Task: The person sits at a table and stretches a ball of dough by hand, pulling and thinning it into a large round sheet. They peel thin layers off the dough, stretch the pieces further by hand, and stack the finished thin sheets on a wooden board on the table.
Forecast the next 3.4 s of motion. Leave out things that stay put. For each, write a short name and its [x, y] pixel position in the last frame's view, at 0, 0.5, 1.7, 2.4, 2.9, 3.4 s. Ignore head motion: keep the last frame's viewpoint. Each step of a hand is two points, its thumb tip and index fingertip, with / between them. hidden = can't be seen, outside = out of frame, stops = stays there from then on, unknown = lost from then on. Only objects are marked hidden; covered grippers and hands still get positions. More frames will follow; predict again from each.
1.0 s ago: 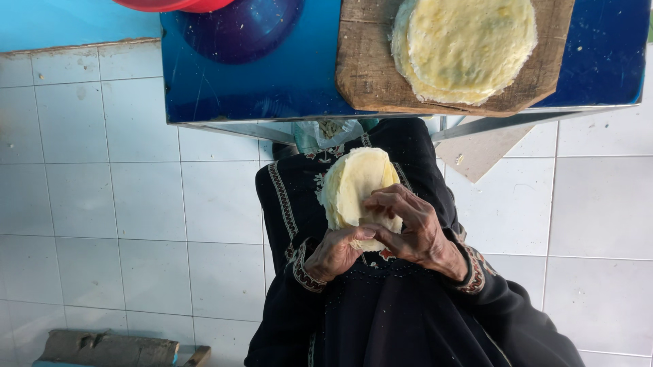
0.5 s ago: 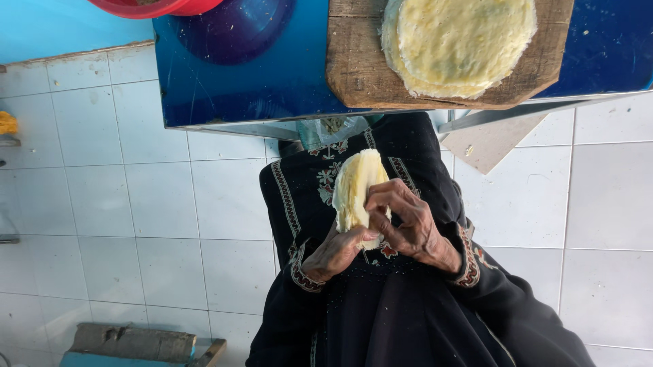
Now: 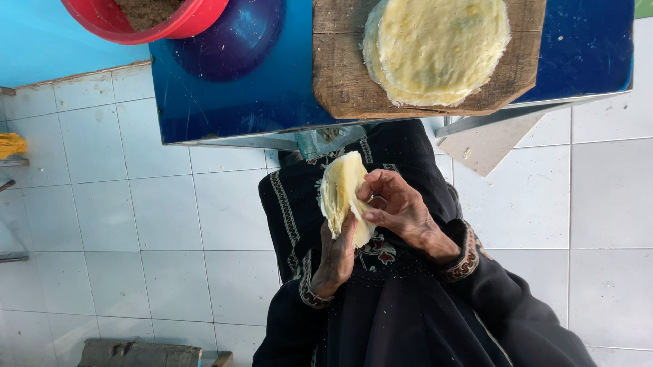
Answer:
small stack of thin round dough sheets: [341, 198] [343, 201] [335, 219] [328, 215] [330, 213] [334, 210]
single thin pale dough sheet: [358, 194] [366, 199] [417, 178] [421, 43] [437, 35] [430, 40]
left hand: [352, 212]/[362, 202] [347, 212]/[353, 197] [292, 221]/[323, 201] [294, 216]/[318, 201] [296, 214]/[320, 202] [301, 212]/[322, 198]
right hand: [371, 212]/[368, 184] [371, 195]/[364, 184] [456, 170]/[446, 164] [467, 36]/[460, 15] [465, 11]/outside [414, 2]/outside

